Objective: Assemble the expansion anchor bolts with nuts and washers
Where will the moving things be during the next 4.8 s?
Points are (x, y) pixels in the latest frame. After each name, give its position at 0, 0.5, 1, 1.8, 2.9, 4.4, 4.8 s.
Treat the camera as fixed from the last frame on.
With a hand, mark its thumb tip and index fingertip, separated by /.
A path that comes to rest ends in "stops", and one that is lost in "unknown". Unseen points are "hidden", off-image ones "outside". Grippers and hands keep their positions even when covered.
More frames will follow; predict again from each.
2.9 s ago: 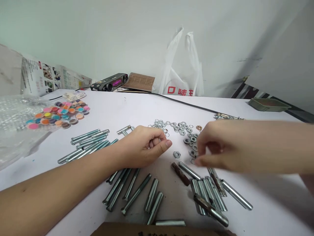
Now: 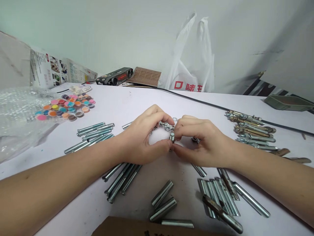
rusty metal sleeve: (172, 142) (173, 141) (168, 143) (169, 142) (168, 143) (170, 134) (170, 135)
long steel anchor bolt: (172, 135) (174, 137) (166, 132) (166, 134) (162, 134) (171, 131) (171, 131)
left hand: (169, 143)/(175, 129) (177, 145)/(173, 142) (172, 140)/(170, 140) (171, 141)/(172, 141) (170, 140)/(171, 141) (173, 139)/(169, 136) (173, 138)/(163, 138)
right hand: (175, 146)/(175, 147) (197, 145)/(203, 145) unknown

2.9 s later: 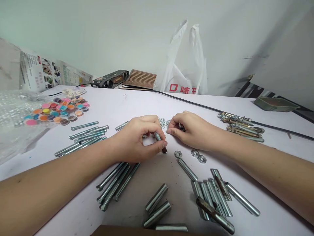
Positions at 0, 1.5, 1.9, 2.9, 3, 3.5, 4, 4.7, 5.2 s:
rusty metal sleeve: (162, 146) (165, 137) (164, 137) (165, 138) (164, 138) (163, 137) (162, 136) (162, 137) hidden
long steel anchor bolt: (157, 136) (166, 133) (165, 134) (166, 135) (167, 136) (166, 132) (164, 132) (164, 133) hidden
small steel washer: hidden (165, 129) (165, 135) (166, 136) (167, 137) (166, 133) (163, 134) (164, 135) hidden
steel hex nut: (178, 155) (178, 155) (178, 155) (167, 122) (163, 128) (166, 130) (164, 132) (164, 133) hidden
left hand: (164, 143)/(165, 144) (167, 141)/(164, 139) (168, 141)/(158, 141) (169, 143)/(160, 142) (169, 143)/(162, 142) (168, 142)/(158, 143) (167, 142)/(155, 141) (164, 141)/(153, 139) (168, 139)/(167, 131)
right hand: (169, 130)/(172, 135) (165, 131)/(162, 131) (168, 127)/(168, 131) (170, 130)/(169, 129) (168, 130)/(164, 129) (164, 141)/(165, 130) (178, 125)/(181, 138) (173, 133)/(177, 137) unknown

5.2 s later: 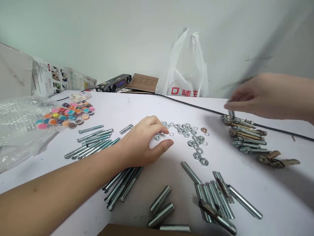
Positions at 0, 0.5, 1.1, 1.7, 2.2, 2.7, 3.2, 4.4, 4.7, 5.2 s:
shiny steel sleeve: (160, 199) (160, 199) (160, 195) (177, 120) (171, 126) (170, 135) (172, 139) (166, 138) stops
long steel anchor bolt: hidden hidden (141, 165) (167, 133) (168, 134) (171, 129) (175, 135) (167, 134) (167, 136) (167, 137)
left hand: (170, 142)/(169, 134) (148, 127)/(157, 125) (143, 161)/(138, 164) (167, 141)/(161, 148) (170, 139)/(163, 144) (167, 146)/(163, 148) (169, 145)/(168, 144) (164, 145)/(162, 148) stops

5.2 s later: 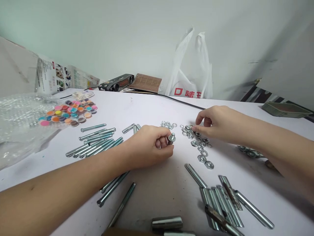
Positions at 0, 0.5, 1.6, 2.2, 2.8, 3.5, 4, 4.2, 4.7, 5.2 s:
shiny steel sleeve: (170, 141) (170, 141) (171, 140) (171, 141) (171, 141) (206, 118) hidden hidden hidden hidden
long steel anchor bolt: (172, 138) (172, 137) (174, 136) (173, 136) (173, 137) (207, 114) hidden hidden hidden hidden
steel hex nut: hidden (190, 132) (173, 136) (173, 136) (173, 137) (207, 113) hidden hidden hidden hidden
long shiny steel sleeve: (196, 176) (196, 176) (196, 176) (196, 176) (196, 176) (196, 176) (196, 176) (196, 176) (196, 176) (191, 166)
left hand: (169, 147)/(166, 150) (170, 147)/(165, 150) (170, 148)/(165, 148) (171, 148)/(164, 149) (171, 148)/(165, 149) (180, 152)/(176, 142) (174, 147)/(173, 150) (172, 144)/(171, 149) (150, 125)/(145, 131) (132, 145)/(122, 147)
right hand: (193, 129)/(199, 128) (191, 135)/(195, 136) (179, 140)/(179, 139) (205, 103)/(211, 136) (183, 129)/(176, 136) (203, 123)/(209, 122) unknown

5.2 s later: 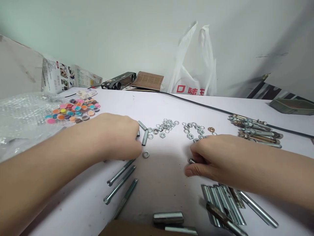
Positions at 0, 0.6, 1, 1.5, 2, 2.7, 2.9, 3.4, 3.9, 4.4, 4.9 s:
long shiny steel sleeve: (193, 163) (192, 155) (185, 129) (179, 132) (174, 134) (172, 141) (173, 139) stops
long steel anchor bolt: hidden (157, 135) (176, 141) (178, 141) (171, 144) (175, 134) stops
left hand: (135, 142)/(124, 144) (144, 146)/(134, 147) (170, 153)/(168, 157) (170, 150)/(164, 154) (170, 149)/(167, 149) (172, 150)/(174, 142) (174, 147)/(172, 146) (173, 146)/(168, 150) (172, 145)/(166, 150) stops
right hand: (185, 169)/(212, 170) (184, 157)/(211, 162) (179, 119)/(188, 135) (180, 132)/(175, 122) (199, 122)/(198, 127) (187, 129)/(189, 128) (187, 129)/(188, 130) (184, 124)/(185, 129) stops

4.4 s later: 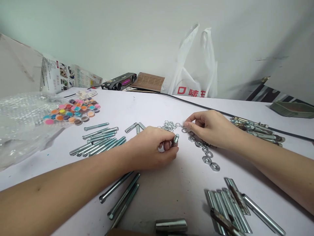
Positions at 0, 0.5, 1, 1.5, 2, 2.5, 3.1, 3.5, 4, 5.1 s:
long shiny steel sleeve: (175, 142) (174, 141) (175, 141) (174, 142) (174, 138) (174, 136) (173, 137) (173, 137) (172, 137) (172, 134)
long steel anchor bolt: (177, 136) (176, 137) (177, 136) (176, 137) (176, 133) (176, 131) (174, 135) (174, 133) (175, 132) (174, 130)
small steel washer: hidden hidden hidden (184, 132) (182, 131) (180, 129) (175, 133) stops
left hand: (174, 149)/(167, 154) (173, 149)/(166, 153) (173, 149)/(168, 153) (173, 149)/(167, 153) (174, 145)/(164, 149) (175, 143)/(164, 148) stops
right hand: (184, 125)/(187, 128) (185, 127)/(186, 131) (186, 127)/(185, 131) (185, 133)/(185, 136) (187, 130)/(197, 135) (182, 127)/(185, 135) (181, 135)/(178, 132) (184, 139)/(176, 136) (191, 146)/(193, 146) (191, 141)/(197, 139)

